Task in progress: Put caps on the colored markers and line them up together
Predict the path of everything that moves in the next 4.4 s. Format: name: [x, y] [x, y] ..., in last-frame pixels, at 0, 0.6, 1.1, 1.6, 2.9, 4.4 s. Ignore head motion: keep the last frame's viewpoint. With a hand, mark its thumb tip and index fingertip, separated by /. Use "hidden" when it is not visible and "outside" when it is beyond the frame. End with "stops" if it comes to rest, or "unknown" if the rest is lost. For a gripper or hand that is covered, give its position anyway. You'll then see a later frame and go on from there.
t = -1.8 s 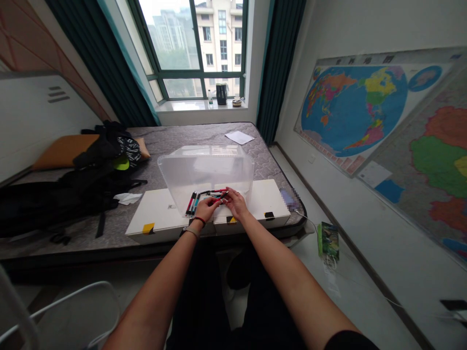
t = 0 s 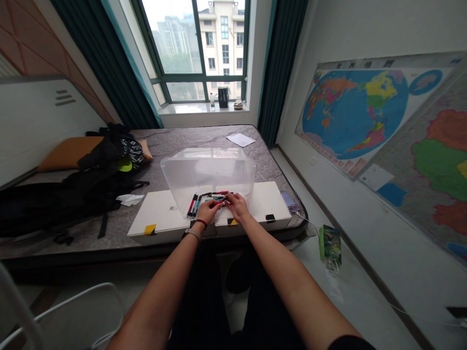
red marker with black end: [220, 203] [221, 203] [221, 202] [221, 202] [212, 198] [210, 201]
left hand: [222, 204]/[221, 205] [222, 204]/[221, 205] [222, 204]/[222, 205] [222, 203]/[223, 206] [216, 201]/[215, 202] [214, 201]/[211, 201]
right hand: [229, 194]/[232, 197] [230, 194]/[230, 195] [230, 194]/[229, 195] [230, 193]/[229, 194] [222, 184]/[224, 182] [224, 204]/[225, 202]

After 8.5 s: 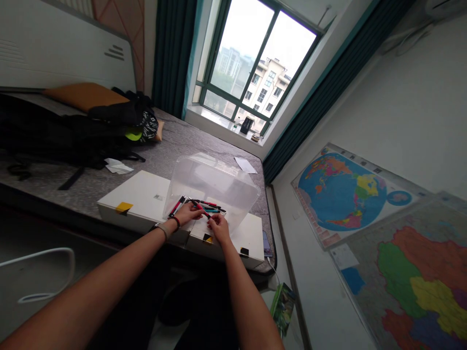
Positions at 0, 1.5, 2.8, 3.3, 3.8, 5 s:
red marker with black end: [202, 210] [203, 211] [201, 209] [200, 209] [199, 208] [212, 218]
left hand: [205, 211]/[202, 209] [205, 211]/[201, 209] [205, 211]/[203, 212] [204, 210]/[203, 211] [204, 207]/[202, 210] [212, 223]/[211, 223]
right hand: [210, 219]/[211, 219] [211, 218]/[212, 217] [208, 221]/[208, 221] [208, 221]/[207, 220] [208, 220]/[207, 219] [221, 211]/[217, 222]

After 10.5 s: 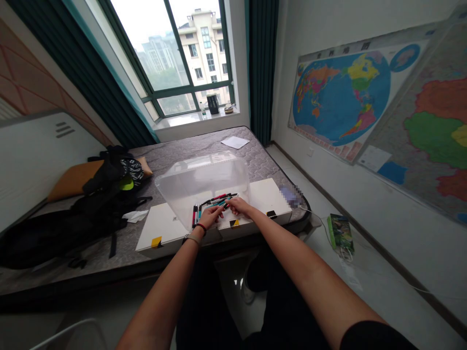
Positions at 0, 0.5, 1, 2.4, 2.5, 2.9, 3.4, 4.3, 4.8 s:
thin pen with dark tip: hidden hidden hidden [222, 202] [219, 201] [209, 204] stops
left hand: [223, 208]/[225, 211] [224, 208]/[225, 212] [224, 209]/[224, 211] [220, 208]/[219, 211] [219, 208]/[218, 210] [209, 205]/[210, 207] stops
right hand: [224, 201]/[230, 207] [223, 202]/[231, 208] [224, 202]/[229, 207] [230, 190]/[231, 189] [227, 185]/[228, 185] [222, 189]/[223, 185] [220, 198]/[220, 200] [219, 204]/[219, 205] [219, 205]/[219, 205]

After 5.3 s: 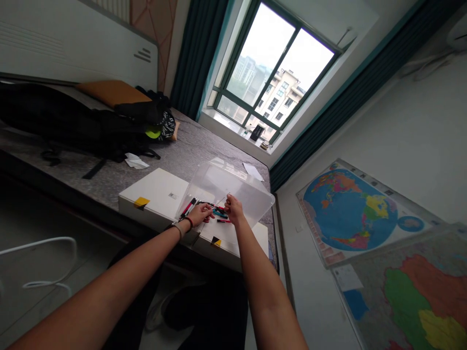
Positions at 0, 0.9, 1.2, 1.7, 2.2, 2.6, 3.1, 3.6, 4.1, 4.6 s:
left hand: [215, 211]/[210, 211] [215, 210]/[210, 211] [216, 212]/[211, 212] [215, 212]/[211, 213] [216, 212]/[211, 213] [216, 212]/[211, 213] [217, 217]/[213, 211] stops
right hand: [227, 195]/[229, 198] [231, 200]/[230, 197] [235, 192]/[236, 192] [231, 193]/[231, 191] [233, 193]/[233, 192] [227, 195]/[227, 195] [219, 208]/[217, 209] [223, 213]/[221, 210] [223, 214]/[223, 216] [223, 215]/[222, 215]

